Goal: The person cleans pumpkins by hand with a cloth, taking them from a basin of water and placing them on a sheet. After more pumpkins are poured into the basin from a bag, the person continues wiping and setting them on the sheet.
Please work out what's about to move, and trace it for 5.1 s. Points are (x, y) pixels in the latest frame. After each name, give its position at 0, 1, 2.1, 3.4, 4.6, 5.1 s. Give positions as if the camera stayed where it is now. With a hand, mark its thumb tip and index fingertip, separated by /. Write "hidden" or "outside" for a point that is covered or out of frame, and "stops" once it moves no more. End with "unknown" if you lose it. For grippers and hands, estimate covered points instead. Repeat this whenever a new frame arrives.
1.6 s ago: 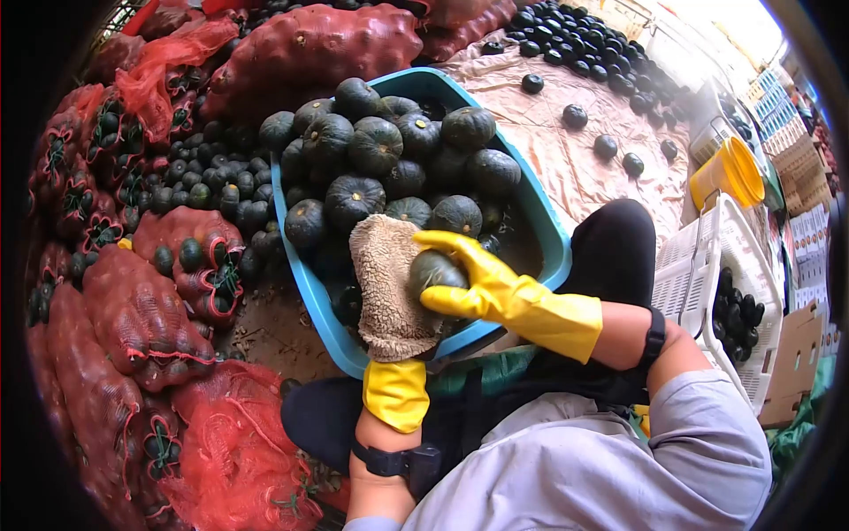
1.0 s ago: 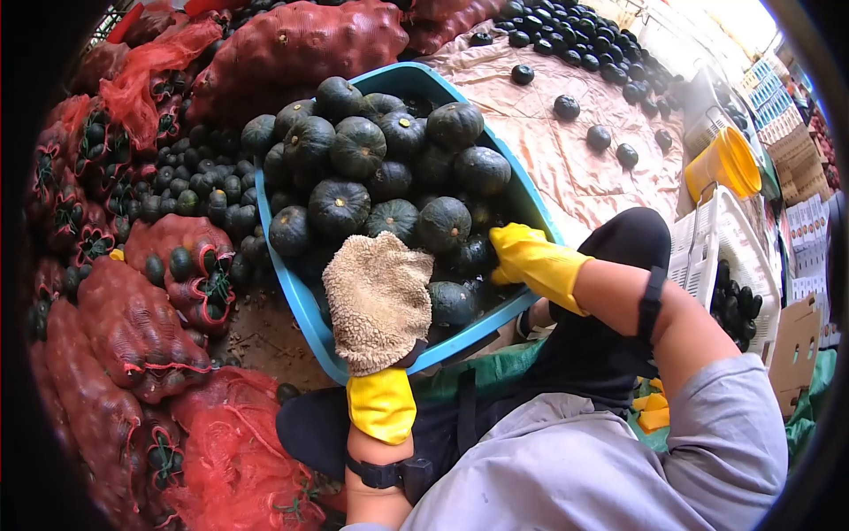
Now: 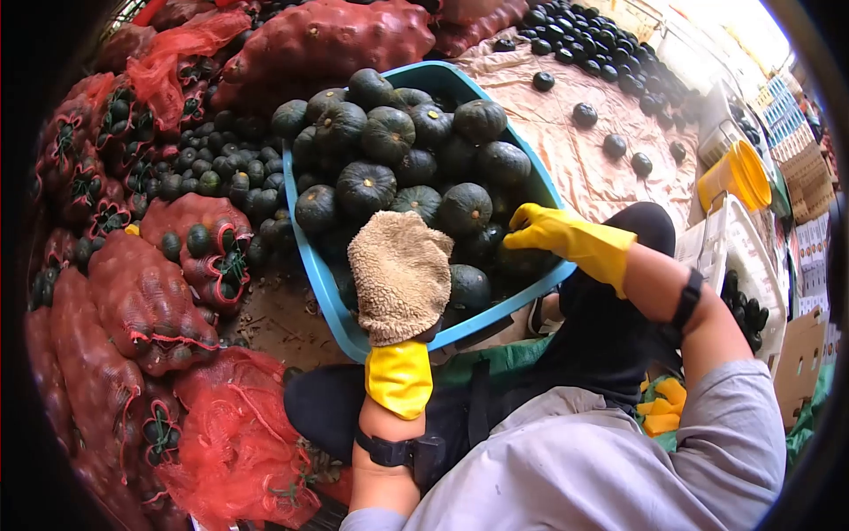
beige cloth: (399, 275) (393, 285) (382, 265) (379, 296) (392, 282) (390, 283)
dark green pumpkin: (524, 256) (422, 243) (419, 270) (412, 259) (420, 258) (480, 240)
left hand: (444, 256)/(443, 250) (389, 220)/(410, 196) (418, 230)/(407, 192) (439, 259)/(402, 223) (406, 236)/(414, 218) (378, 235)/(389, 244)
right hand: (508, 251)/(512, 230) (401, 248)/(399, 210) (404, 257)/(398, 215) (412, 251)/(404, 227) (422, 279)/(417, 227) (516, 196)/(461, 206)

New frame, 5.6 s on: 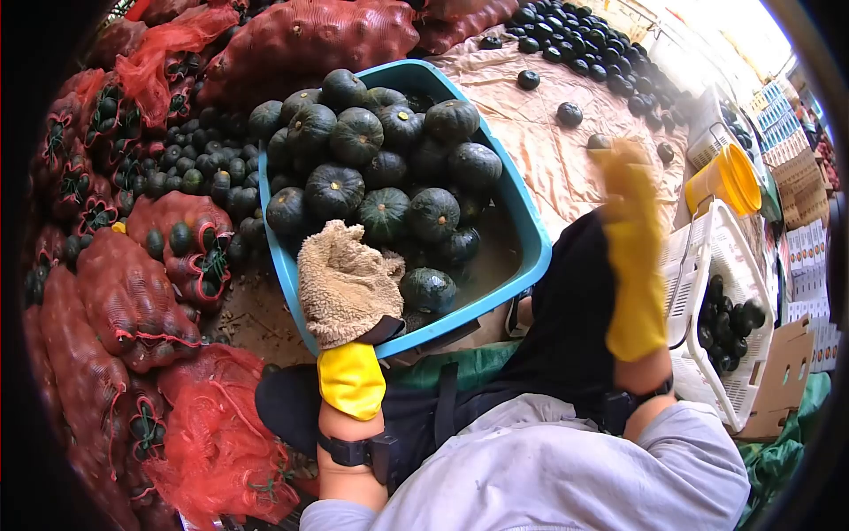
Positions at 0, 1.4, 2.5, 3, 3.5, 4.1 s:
beige cloth: (346, 283) (357, 281) (329, 280) (340, 285) (361, 284) (349, 281)
dark green pumpkin: (434, 214) (392, 272) (385, 273) (388, 269) (429, 271) hidden
left hand: (378, 256)/(374, 256) (421, 261)/(411, 232) (379, 244)/(376, 224) (391, 255)/(375, 226) (413, 262)/(397, 236) (329, 238)/(351, 223)
right hand: (618, 201)/(615, 164) (386, 243)/(381, 211) (385, 288)/(371, 238) (384, 264)/(382, 228) (421, 281)/(406, 250) (482, 275)/(474, 226)

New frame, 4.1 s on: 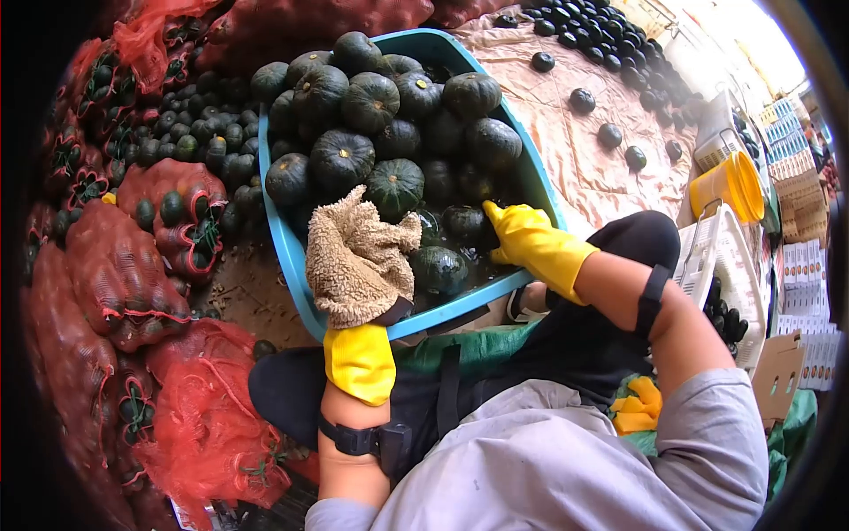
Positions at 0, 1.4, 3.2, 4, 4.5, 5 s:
beige cloth: (358, 259) (386, 254) (366, 256) stops
small dark green pumpkin: (464, 224) hidden (400, 225) (396, 210) (390, 214) (452, 216)
left hand: (339, 210)/(363, 195) (380, 204)/(396, 194) (411, 216)/(392, 185) (410, 220)/(379, 186) (394, 220)/(376, 192) (388, 212)/(391, 203)
right hand: (493, 257)/(487, 205) (455, 239)/(459, 202) (393, 258)/(389, 195) (391, 228)/(400, 191) (395, 245)/(394, 199) (453, 234)/(461, 179)

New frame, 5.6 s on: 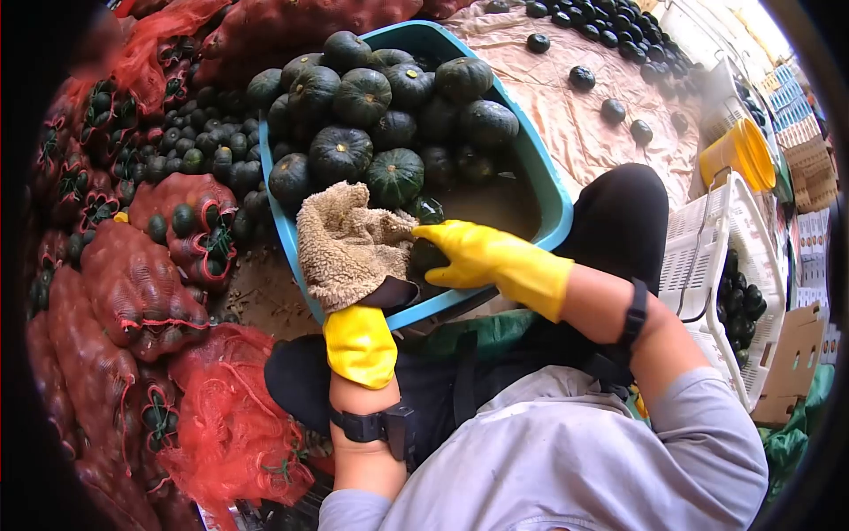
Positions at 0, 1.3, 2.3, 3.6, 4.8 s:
beige cloth: (350, 247) (401, 249) (364, 241) (369, 251) (356, 246)
dark green pumpkin: (430, 259) (415, 185) (404, 221) (395, 202) (396, 235)
left hand: (323, 203)/(345, 193) (456, 215)/(446, 170) (440, 224)/(406, 160) (427, 209)/(380, 181) (407, 218)/(388, 179)
right hand: (438, 266)/(427, 220) (402, 203)/(406, 146) (399, 216)/(388, 184) (399, 212)/(410, 177) (409, 227)/(399, 189)

